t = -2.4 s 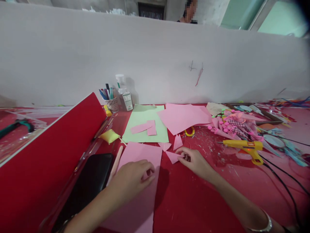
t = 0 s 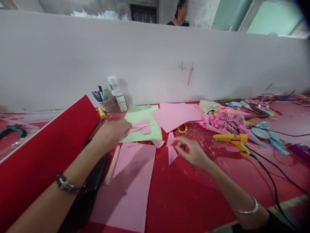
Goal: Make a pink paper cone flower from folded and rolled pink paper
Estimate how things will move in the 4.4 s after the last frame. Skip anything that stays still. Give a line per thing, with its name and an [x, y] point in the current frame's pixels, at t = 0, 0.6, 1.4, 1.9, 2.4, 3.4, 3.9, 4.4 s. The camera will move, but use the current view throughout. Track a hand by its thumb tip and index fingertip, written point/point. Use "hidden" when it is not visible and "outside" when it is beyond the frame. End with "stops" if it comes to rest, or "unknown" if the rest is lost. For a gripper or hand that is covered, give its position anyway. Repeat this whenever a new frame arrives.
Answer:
pink paper triangle: [172, 155] [172, 155] [172, 155] [172, 155] [172, 155] [161, 157] [152, 157] [152, 155]
thin wooden stick: [141, 127] [178, 161] [168, 161] [170, 160] [170, 159] [163, 149] [153, 166] [155, 171]
black smartphone: [91, 188] [91, 188] [91, 188] [94, 169] [96, 159] [93, 159] stops
left hand: [129, 130]/[130, 129] [175, 161]/[173, 159] [138, 196]/[147, 175] unknown
right hand: [178, 148]/[173, 144] [178, 165]/[176, 161] [180, 159]/[178, 157] [180, 158]/[177, 157] [178, 160]/[176, 153] [168, 157]/[169, 160] [166, 162]/[160, 161] [168, 164]/[161, 159]

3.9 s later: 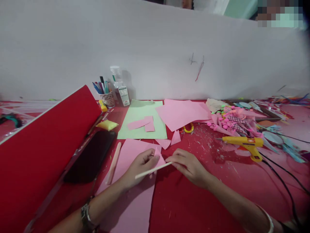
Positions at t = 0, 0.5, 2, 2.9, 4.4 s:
pink paper triangle: [159, 158] [159, 157] [168, 163] [171, 178] [173, 173]
thin wooden stick: [159, 168] [160, 173] [181, 166] [185, 171] [189, 166]
left hand: [161, 157]/[156, 166] [160, 157]/[160, 166] [165, 169]/[161, 179] [165, 175]/[160, 187] [168, 170]/[166, 185]
right hand: [173, 164]/[165, 162] [174, 165]/[166, 160] [170, 172]/[173, 173] [170, 178]/[170, 179] [170, 175]/[166, 171]

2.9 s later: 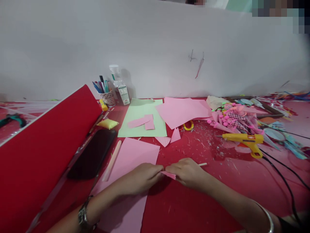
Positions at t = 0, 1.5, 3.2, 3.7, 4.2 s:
pink paper triangle: [170, 175] [172, 166] [177, 169] [177, 166] [173, 172]
left hand: [164, 172]/[159, 183] [167, 167]/[165, 181] unknown
right hand: [169, 174]/[169, 176] [169, 172]/[165, 167] [172, 170]/[172, 171] [174, 168]/[173, 169] [170, 175]/[169, 174]

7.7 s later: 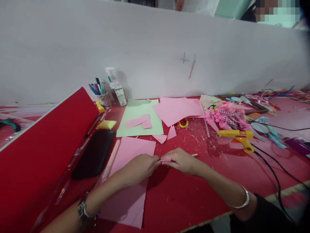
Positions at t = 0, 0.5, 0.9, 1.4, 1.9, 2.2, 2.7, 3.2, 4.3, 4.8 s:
pink paper triangle: [166, 160] [165, 161] [166, 153] [162, 148] [161, 152] [162, 151] [165, 159] [166, 155] [164, 158] [160, 158]
thin wooden stick: [176, 159] [177, 159] [176, 155] [179, 151] [183, 154] [176, 153] [176, 156] [172, 161] [176, 159] [186, 152]
left hand: [159, 163]/[155, 170] [160, 160]/[157, 172] [158, 160]/[155, 162] [158, 155]/[156, 161] [159, 156]/[161, 169] [158, 156]/[156, 169] [159, 159]/[154, 173] [156, 162]/[153, 164] [157, 161]/[151, 164] [159, 154]/[154, 170]
right hand: [162, 164]/[164, 168] [162, 164]/[164, 168] [164, 158]/[162, 155] [166, 157]/[162, 154] [167, 162]/[162, 160] [164, 159]/[162, 156] [164, 161]/[158, 161] [165, 159]/[171, 171] [165, 160]/[159, 161] [168, 160]/[161, 155]

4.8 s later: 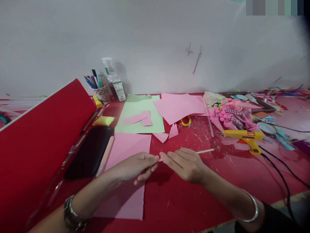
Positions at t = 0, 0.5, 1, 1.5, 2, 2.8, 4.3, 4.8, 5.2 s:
pink paper triangle: [161, 159] [165, 162] [161, 160] [162, 162] [161, 162] [157, 148] [152, 140] [143, 130] [133, 127]
thin wooden stick: [189, 154] [179, 160] [186, 158] [188, 156] [187, 156] [177, 149] [153, 125] [159, 133] [165, 135]
left hand: [160, 155]/[154, 173] [158, 164]/[150, 165] [161, 158]/[151, 173] [160, 157]/[147, 175] [160, 157]/[148, 175] [151, 150]/[146, 157] [152, 141]/[151, 154] [143, 133]/[144, 146] [135, 128]/[135, 136]
right hand: [169, 161]/[162, 156] [164, 165]/[160, 166] [168, 161]/[164, 157] [169, 161]/[165, 156] [169, 162]/[165, 157] [168, 153]/[164, 141] [154, 136]/[155, 136] [156, 135]/[151, 134] [155, 139]/[154, 137]

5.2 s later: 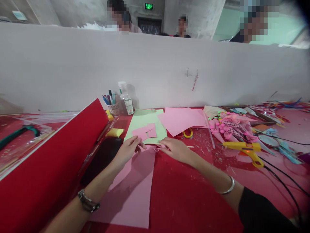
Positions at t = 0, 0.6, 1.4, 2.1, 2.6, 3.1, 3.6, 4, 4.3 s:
pink paper triangle: [142, 138] [146, 138] [150, 140] [154, 144] [158, 146] [159, 146] [160, 148] [159, 150] [157, 152]
curled pink paper triangle: [158, 149] [162, 161] stops
thin wooden stick: [170, 146] [169, 148] [168, 155] [171, 143] [166, 152] [166, 151] [167, 156] [168, 153] [180, 153]
left hand: [144, 138]/[144, 145] [147, 142]/[144, 149] [148, 142]/[147, 151] [152, 146]/[151, 156] [155, 148]/[156, 157] [153, 150]/[152, 156] [154, 155]/[148, 162] [153, 152]/[152, 163] [154, 149]/[153, 161]
right hand: [161, 149]/[159, 147] [157, 152]/[159, 152] [168, 157]/[161, 166] [163, 146]/[162, 147] [159, 152]/[156, 152] [160, 150]/[160, 153] [161, 155]/[161, 157] [158, 156]/[160, 156] [161, 154]/[159, 153]

